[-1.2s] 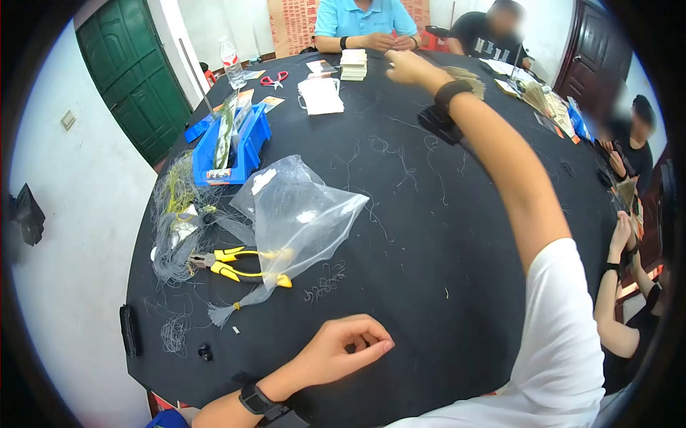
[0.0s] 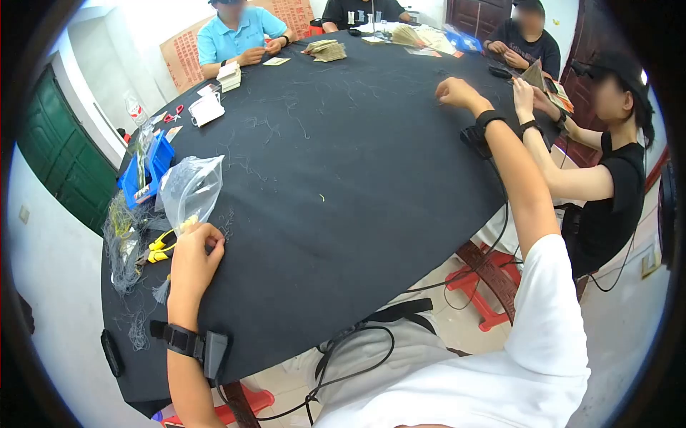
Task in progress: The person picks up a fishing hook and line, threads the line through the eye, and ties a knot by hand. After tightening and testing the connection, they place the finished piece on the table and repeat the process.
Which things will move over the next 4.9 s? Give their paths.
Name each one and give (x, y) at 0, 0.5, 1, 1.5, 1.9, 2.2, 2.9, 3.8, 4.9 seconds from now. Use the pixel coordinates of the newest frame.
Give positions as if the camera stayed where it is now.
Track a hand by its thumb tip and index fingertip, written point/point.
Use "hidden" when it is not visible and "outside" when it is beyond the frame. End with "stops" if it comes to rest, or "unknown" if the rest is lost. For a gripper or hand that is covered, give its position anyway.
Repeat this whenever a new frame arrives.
thin gray fishing line: hidden (436, 77) (401, 98) (338, 139) (261, 199) (262, 202) (260, 197) (260, 199) (263, 193)
left hand: (219, 243)/(215, 240) (215, 237)/(211, 231) (214, 234)/(215, 227) (223, 224)/(232, 218) (246, 232)/(256, 226) (250, 236)/(259, 230) (251, 238)/(260, 226) (253, 236)/(259, 223) (244, 232)/(248, 220)
right hand: (444, 100)/(441, 96) (433, 105)/(431, 102) (388, 78)/(390, 72) (208, 164)/(212, 165) (263, 215)/(264, 215) (269, 209)/(271, 212) (269, 213)/(271, 218) (272, 213)/(271, 218) (273, 213)/(273, 212)

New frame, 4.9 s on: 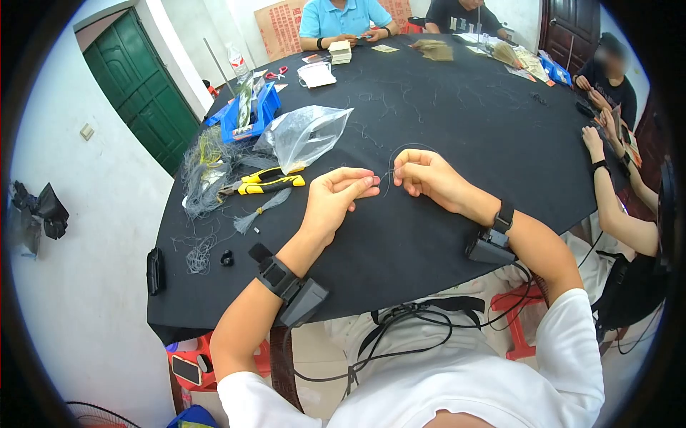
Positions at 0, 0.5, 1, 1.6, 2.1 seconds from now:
small metal fishing hook: (377, 178) (385, 181) (386, 187) (386, 191) (385, 185)
left hand: (370, 180)/(372, 172) (378, 184)/(381, 180) (382, 189)/(385, 184) stops
right hand: (399, 172)/(397, 172) (397, 177)/(393, 176) (393, 186)/(386, 182) stops

